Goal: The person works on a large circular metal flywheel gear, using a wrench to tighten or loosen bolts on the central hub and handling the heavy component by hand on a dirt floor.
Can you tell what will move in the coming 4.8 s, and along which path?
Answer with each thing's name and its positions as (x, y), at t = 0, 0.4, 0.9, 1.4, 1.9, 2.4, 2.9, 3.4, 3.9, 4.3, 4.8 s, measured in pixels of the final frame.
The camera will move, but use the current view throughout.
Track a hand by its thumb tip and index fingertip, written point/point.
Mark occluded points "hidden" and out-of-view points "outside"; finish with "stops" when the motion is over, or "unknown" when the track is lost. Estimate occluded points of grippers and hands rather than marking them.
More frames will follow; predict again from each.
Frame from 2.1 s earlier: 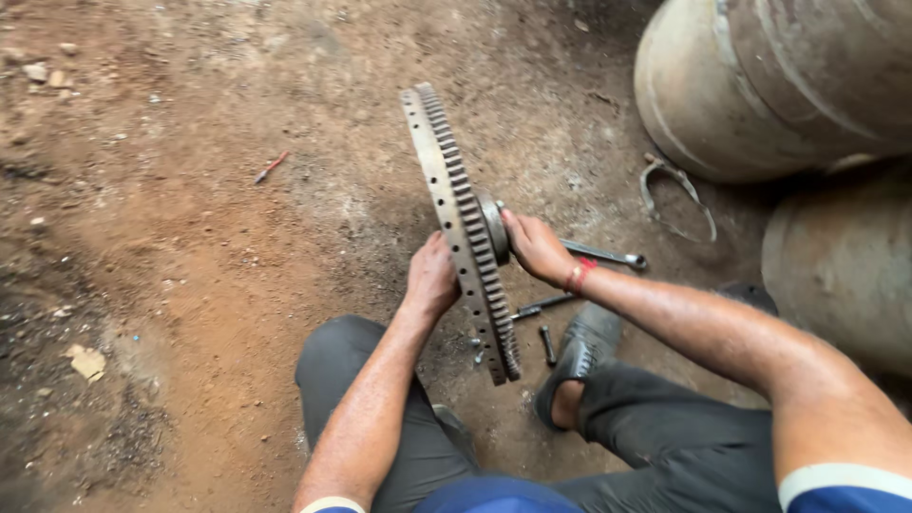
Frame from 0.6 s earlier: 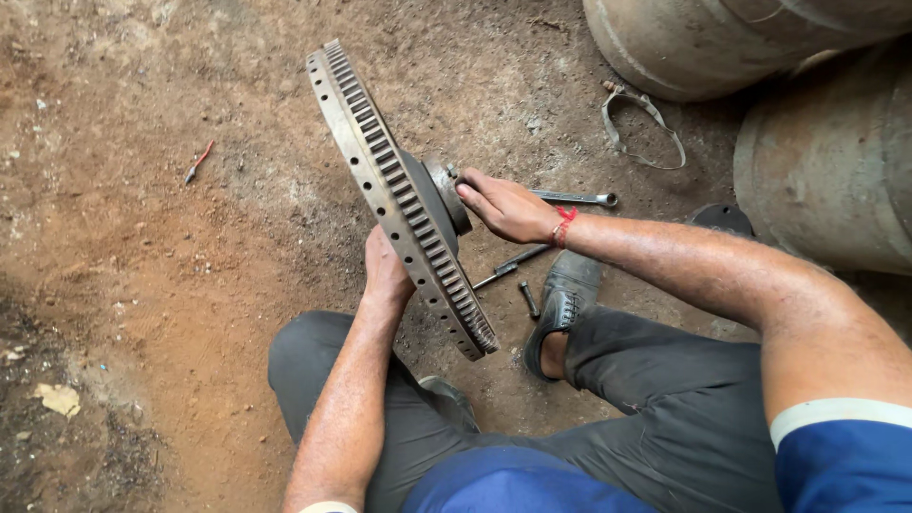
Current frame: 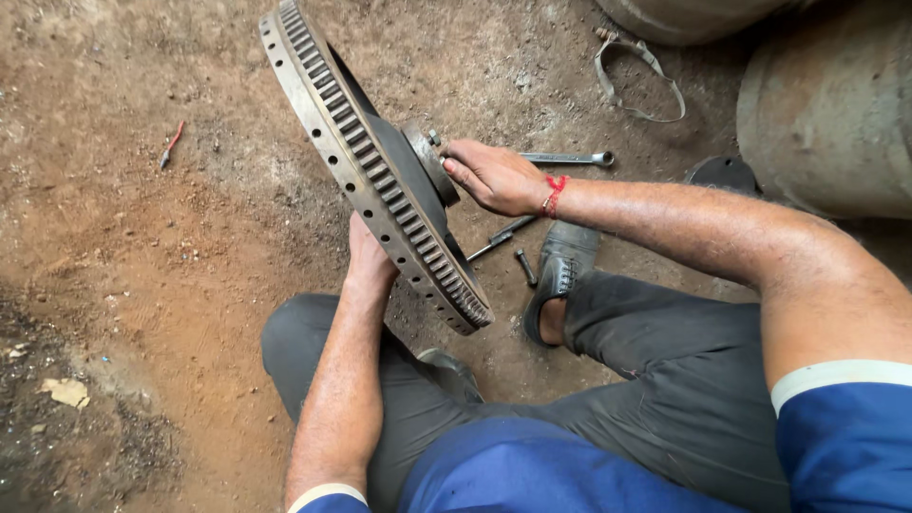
left hand: (412, 208)/(412, 194) (411, 200)/(416, 203) (389, 192)/(410, 199) (408, 206)/(403, 198) (369, 171)/(370, 163) (364, 174)/(378, 173) (368, 197)/(377, 191) (370, 201)/(380, 198) (377, 185)/(391, 188) (368, 190)/(378, 194) (354, 181)/(359, 185)
right hand: (451, 167)/(448, 158) (454, 156)/(453, 159) (450, 153)/(451, 153) (457, 134)/(466, 143) (448, 132)/(450, 124) (442, 128)/(452, 129) (441, 140)/(443, 143) (438, 136)/(447, 147) (435, 128)/(458, 157) (439, 123)/(468, 154) (537, 190)/(548, 186)

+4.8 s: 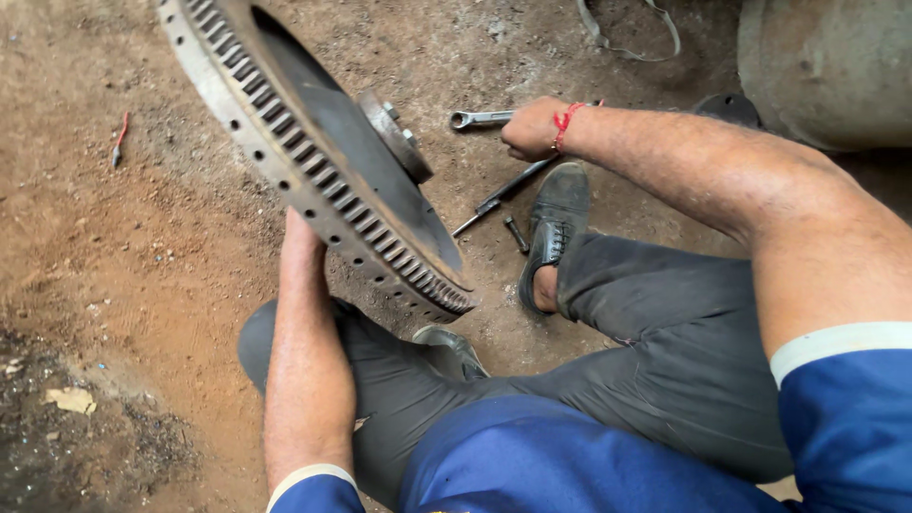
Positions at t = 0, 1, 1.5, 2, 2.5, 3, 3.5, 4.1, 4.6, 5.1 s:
dark steel hex bolt: (516, 235) (459, 128) (412, 40) outside (401, 21) (406, 51) (383, 61) (431, 140) (423, 143) (421, 138)
small steel hex nut: hidden hidden (387, 39) outside (325, 49) (329, 65) (331, 72) (306, 65) (308, 58) (317, 58)
left hand: (311, 169)/(319, 170) (302, 194)/(313, 188) (236, 180)/(223, 161) (338, 13)/outside (340, 58)/(320, 41) (348, 58)/(333, 67) (349, 71)/(333, 67) (320, 60)/(319, 78) (321, 54)/(319, 77) (333, 53)/(328, 78)
right hand: (511, 150)/(523, 143) (502, 245)/(499, 238) (428, 72)/(426, 78) (393, 19)/(347, 16) (379, 55)/(369, 49) (388, 55)/(393, 104) (385, 83)/(378, 107) (429, 140)/(430, 141) (415, 116)/(411, 120) (407, 94)/(395, 101)

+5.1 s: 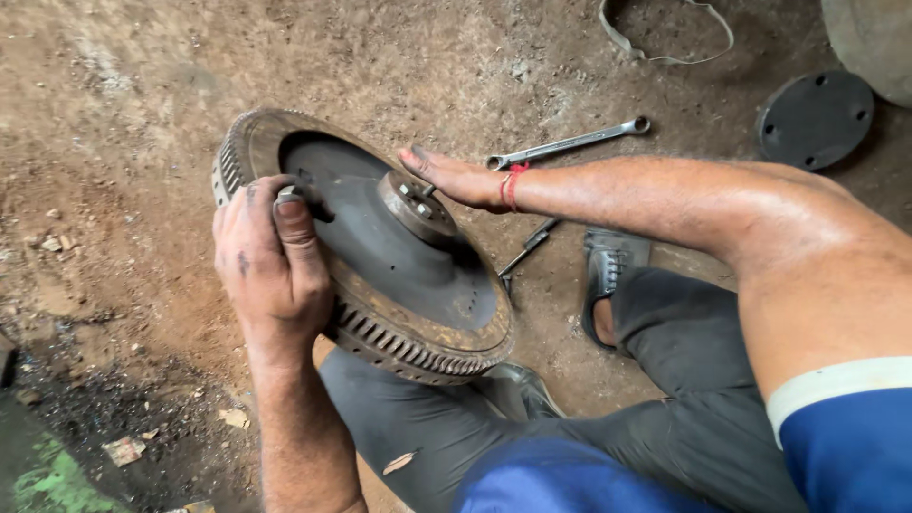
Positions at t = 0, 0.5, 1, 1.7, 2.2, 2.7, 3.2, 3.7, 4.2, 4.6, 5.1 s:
left hand: (295, 193)/(307, 199) (283, 199)/(295, 193) (272, 270)/(279, 255) (386, 233)/(376, 228) (390, 250)/(380, 241) stops
right hand: (409, 150)/(410, 146) (399, 105)/(398, 107) (407, 167)/(405, 180) (419, 155)/(419, 160) (418, 178)/(433, 185) (419, 186)/(413, 181) (411, 183)/(411, 186) (420, 176)/(425, 174) (419, 171)/(420, 173) (419, 169)/(427, 173) (413, 186)/(405, 176)

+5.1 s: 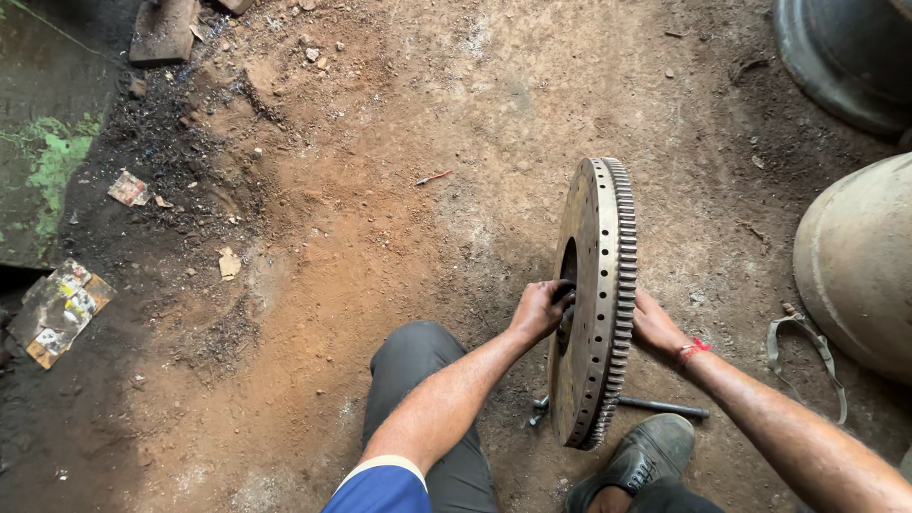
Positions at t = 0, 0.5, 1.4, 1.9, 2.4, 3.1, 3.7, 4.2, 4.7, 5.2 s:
left hand: (569, 298)/(577, 288) (577, 301)/(587, 288) (578, 304)/(593, 290) (581, 307)/(588, 294) (573, 303)/(584, 291) (576, 315)/(577, 299) (579, 304)/(577, 306) (576, 298)/(574, 300) (580, 299)/(580, 303) (588, 272)/(586, 277)
right hand: (622, 298)/(617, 287) (633, 298)/(623, 305) (634, 294)/(624, 311) (633, 301)/(626, 302) (629, 295)/(621, 298) (627, 302)/(625, 285) (627, 301)/(622, 296) (619, 300)/(615, 291) (627, 293)/(619, 282) (654, 283)/(645, 288)

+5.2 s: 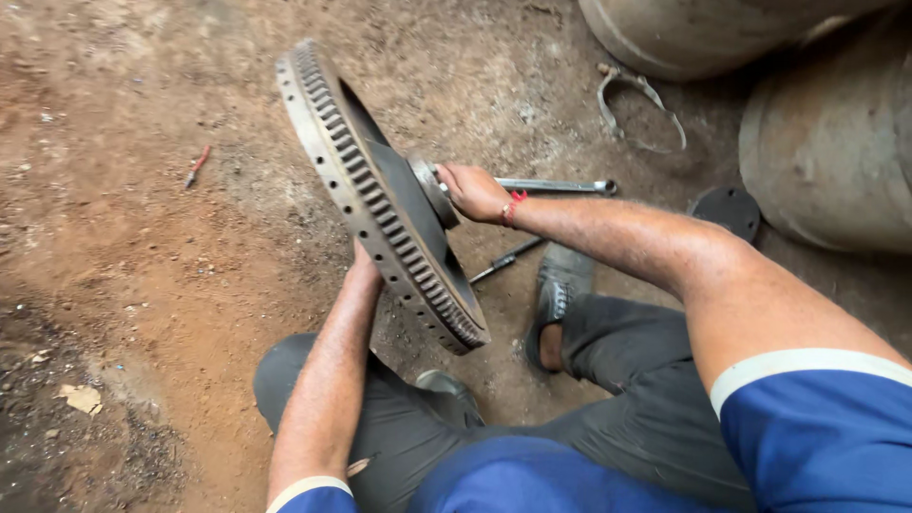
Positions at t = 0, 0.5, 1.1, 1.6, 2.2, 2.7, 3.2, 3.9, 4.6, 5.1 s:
dark steel hex bolt: hidden hidden hidden hidden hidden hidden (525, 221) (522, 240) (601, 139) (570, 168)
left hand: (390, 206)/(397, 209) (394, 221)/(390, 225) (394, 217)/(390, 220) (397, 243)/(389, 244) (380, 252)/(373, 254) (378, 257)/(369, 256) (295, 193)/(294, 192) (456, 252)/(458, 203) (484, 168)/(473, 166) (483, 183)/(452, 205)
right hand: (440, 171)/(442, 177) (443, 175)/(446, 186) (439, 178)/(444, 196) (445, 188)/(447, 190) (522, 321)/(516, 319) (485, 347)/(468, 345) (555, 233)/(555, 225) (510, 255)/(492, 227) (534, 200)/(530, 166) (522, 202)/(504, 198)

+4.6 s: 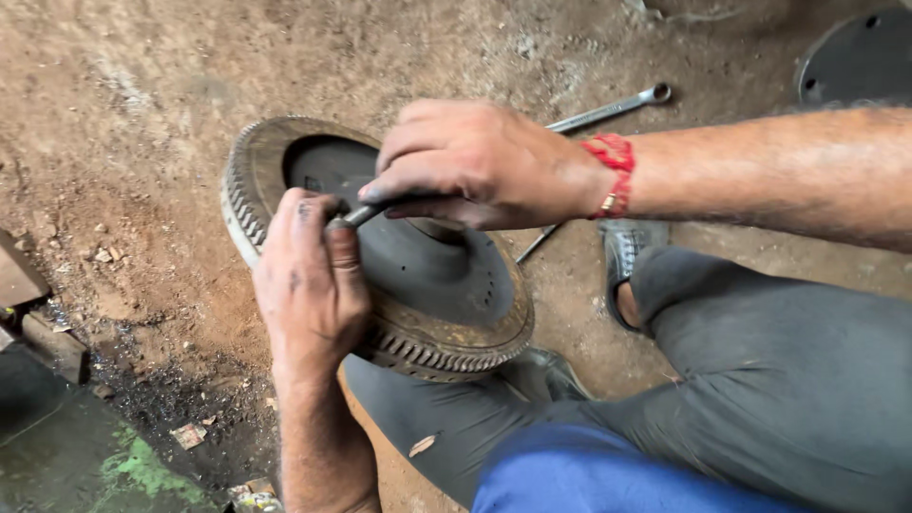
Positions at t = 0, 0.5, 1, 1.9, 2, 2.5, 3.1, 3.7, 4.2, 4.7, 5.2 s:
dark steel hex bolt: (370, 211) (384, 227) (443, 204) (420, 186) (422, 183) hidden hidden hidden hidden hidden hidden
small steel hex nut: (341, 224) hidden hidden (157, 373) hidden hidden hidden hidden hidden hidden hidden
left hand: (340, 216)/(339, 208) (358, 220)/(349, 247) (339, 225)/(337, 233) (172, 385)/(194, 336) (267, 328)/(288, 302) (400, 242)/(398, 233) (402, 253)/(391, 241) (393, 260)/(385, 250) stops
right hand: (405, 229)/(380, 197) (404, 225)/(394, 217) (449, 200)/(449, 191) (420, 199)/(425, 194) (422, 199)/(425, 196) (425, 196)/(419, 192) (423, 181)/(436, 193) (420, 186)/(426, 194) (414, 186)/(439, 193) (421, 184)/(439, 188) (423, 183)/(443, 191)

